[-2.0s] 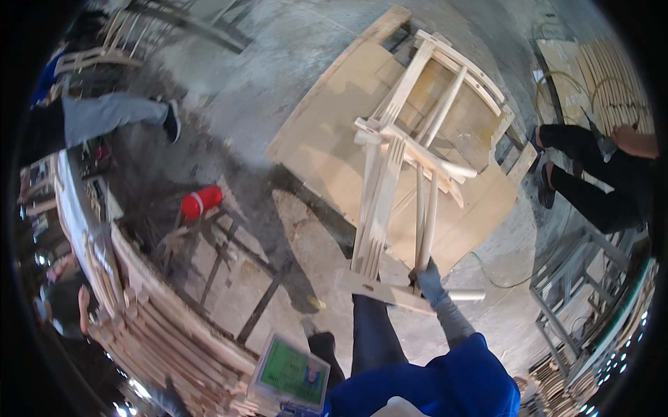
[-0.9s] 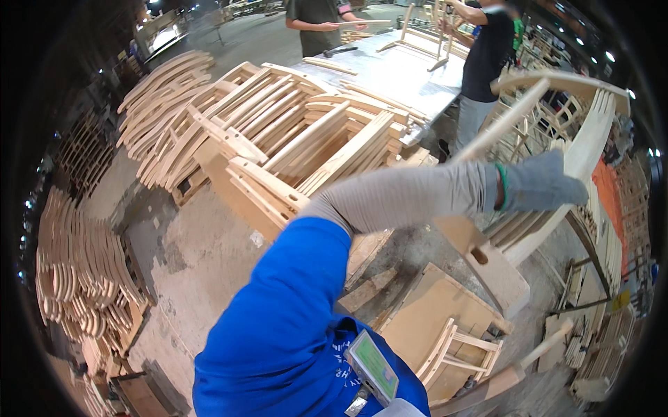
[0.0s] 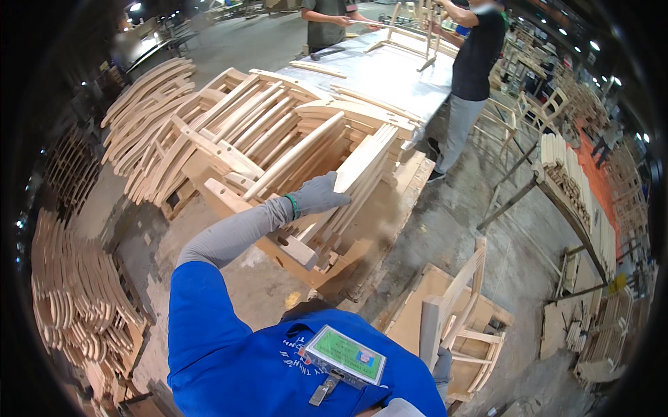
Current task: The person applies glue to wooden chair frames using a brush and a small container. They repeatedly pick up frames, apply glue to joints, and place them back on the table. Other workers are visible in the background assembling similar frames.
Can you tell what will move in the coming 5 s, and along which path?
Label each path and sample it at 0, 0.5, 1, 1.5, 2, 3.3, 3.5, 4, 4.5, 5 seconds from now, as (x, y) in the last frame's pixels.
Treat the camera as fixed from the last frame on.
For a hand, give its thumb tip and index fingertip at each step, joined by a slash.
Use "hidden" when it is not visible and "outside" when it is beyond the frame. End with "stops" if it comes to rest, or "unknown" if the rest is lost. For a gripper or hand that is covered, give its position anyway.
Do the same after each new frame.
wooden chair side frame: (324, 172) (345, 161) (327, 160) stops
wooden chair side frame: (454, 308) (478, 286) (494, 198) (486, 94) (308, 99) (268, 119) (273, 122) (249, 105) stops
thin glue brush: hidden hidden hidden hidden hidden hidden (217, 145) (215, 137) (194, 110) (198, 134)
left hand: (348, 199)/(330, 184) (372, 212)/(366, 182) (451, 251)/(496, 238) (353, 254)/(352, 191) (185, 108)/(194, 97) (187, 153)/(189, 153) (199, 154)/(203, 151) (207, 148)/(208, 152) (224, 108)/(227, 113) (242, 127)/(244, 131)
right hand: (436, 350)/(433, 342) (455, 345)/(468, 330) (552, 273)/(557, 232) (544, 190)/(550, 135) (270, 87)/(273, 91) (214, 145)/(230, 140) (215, 145)/(229, 134) (193, 116)/(196, 106) (198, 101)/(198, 92) (198, 130)/(200, 124)

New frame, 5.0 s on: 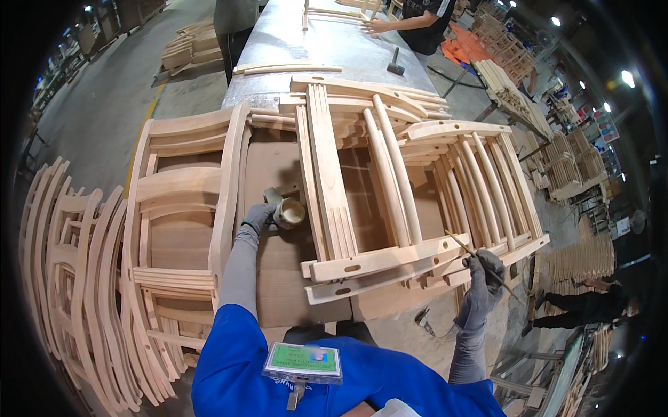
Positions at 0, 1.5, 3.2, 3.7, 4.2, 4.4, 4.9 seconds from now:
small glue cup with handle: (289, 213) (437, 281) (424, 279) (435, 255) (413, 185) (381, 173) (354, 175)
thin glue brush: (483, 267) (473, 244) (473, 243) (469, 220) (438, 115) (432, 81) (408, 77)
left hand: (276, 204)/(276, 207) (388, 262)/(410, 241) (373, 265)/(395, 243) (394, 237)/(412, 225) (362, 177)/(387, 169) (325, 173)/(350, 161) (302, 176)/(324, 165)
right hand: (474, 264)/(480, 256) (482, 243)/(481, 238) (479, 248)/(478, 239) (478, 219)/(475, 213) (447, 115)/(440, 113) (427, 75)/(426, 78) (402, 79)/(401, 81)

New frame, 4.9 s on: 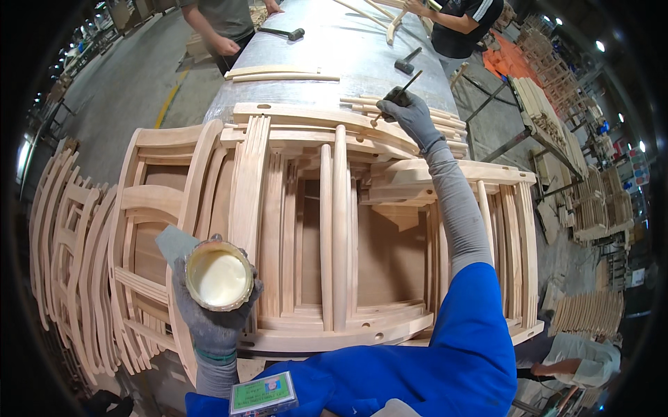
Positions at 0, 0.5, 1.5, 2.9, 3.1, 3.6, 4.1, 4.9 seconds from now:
small glue cup with handle: (219, 276) (226, 275) (216, 311) (172, 291) (170, 292) (170, 292) (172, 290) (193, 338)
thin glue brush: (398, 97) (428, 97) (270, 285) (306, 76) (295, 72) (287, 68) (313, 89) (241, 350)
left hand: (177, 264)/(214, 243) (179, 265)/(217, 240) (173, 301)/(204, 277) (138, 288)/(161, 264) (137, 290)/(159, 265) (137, 289)/(159, 264) (139, 287)/(161, 262) (159, 327)/(176, 309)
right hand: (382, 101)/(384, 104) (403, 103)/(404, 102) (270, 282)/(266, 275) (292, 70)/(299, 76) (278, 73)/(285, 80) (271, 75)/(287, 75) (299, 86)/(303, 85) (227, 357)/(218, 346)

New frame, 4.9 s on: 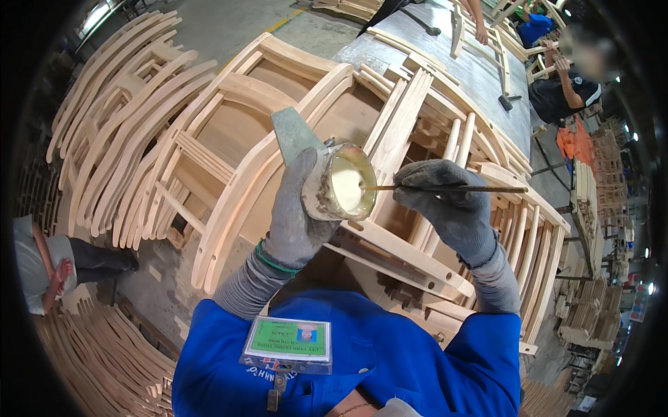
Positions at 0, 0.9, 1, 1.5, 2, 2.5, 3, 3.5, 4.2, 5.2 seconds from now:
small glue cup with handle: (342, 183) (258, 215) (255, 217) (252, 217) (249, 216) (260, 245) (262, 233) (289, 192) (297, 189) (328, 160)
thin glue brush: (444, 189) (424, 230) (420, 226) (394, 220) (398, 221) (363, 292) (360, 319) (368, 344) (366, 335) (286, 233)
left hand: (308, 155)/(342, 148) (215, 198)/(254, 180) (212, 201)/(250, 182) unknown
right hand: (404, 201)/(409, 184) (416, 223)/(415, 220) (410, 220)/(414, 219) (363, 226)/(367, 222) (371, 223)/(375, 220) (363, 295)/(366, 291) (348, 321)/(350, 308) (358, 344)/(363, 331) (369, 315)/(377, 302) (283, 235)/(287, 213)

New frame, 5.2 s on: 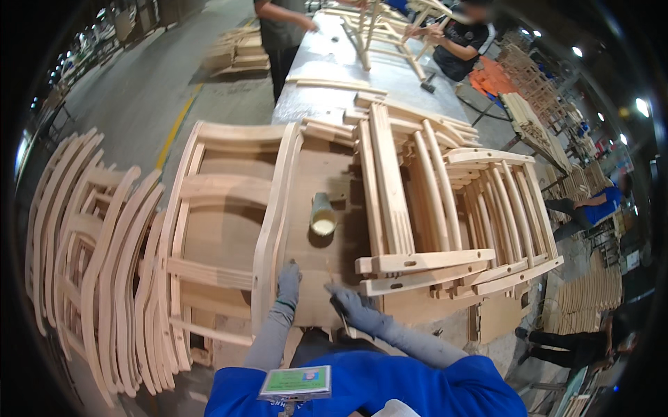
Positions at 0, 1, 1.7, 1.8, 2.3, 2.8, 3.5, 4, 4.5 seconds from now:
thin glue brush: (338, 302) (326, 264) stops
wooden chair back frame: (92, 240) (92, 240) (92, 240) (92, 240) (92, 240) (92, 240) (101, 270) (121, 274) (124, 287)
left hand: (295, 261)/(296, 255) (322, 376)/(321, 368) outside/(224, 409) outside unknown
right hand: (336, 305)/(329, 286) (358, 321)/(350, 306) (285, 363)/(275, 354) (249, 367)/(238, 358) (148, 381)/(139, 368) (105, 362)/(108, 340) (90, 338)/(93, 329) (137, 336)/(145, 334) (149, 346)/(157, 340)

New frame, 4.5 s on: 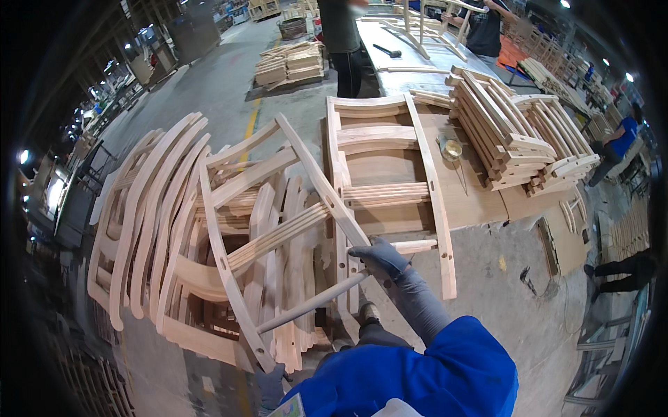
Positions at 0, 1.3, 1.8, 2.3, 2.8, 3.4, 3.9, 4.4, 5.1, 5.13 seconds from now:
wooden chair back frame: (284, 231) (392, 180) (379, 180) stops
wooden chair back frame: (138, 203) (138, 203) (138, 203) (111, 235) (109, 278) (142, 304) (153, 306) (334, 218) (400, 167) (396, 164)
left hand: (282, 366)/(274, 361) (357, 292)/(334, 273) (160, 286)/(134, 271) (128, 262)/(124, 253) (136, 335)/(124, 322) (202, 402)/(183, 389) (124, 368)/(115, 367) (227, 241)/(239, 239) (376, 200)/(347, 180) (368, 199)/(340, 179)
right hand: (354, 257)/(358, 253) (443, 214)/(455, 207) (304, 244)/(306, 221) (241, 308)/(234, 294) (112, 231)/(105, 211) (143, 287)/(145, 278) (173, 284)/(184, 279) (378, 245)/(377, 242) (415, 167)/(412, 169) (408, 171)/(406, 172)

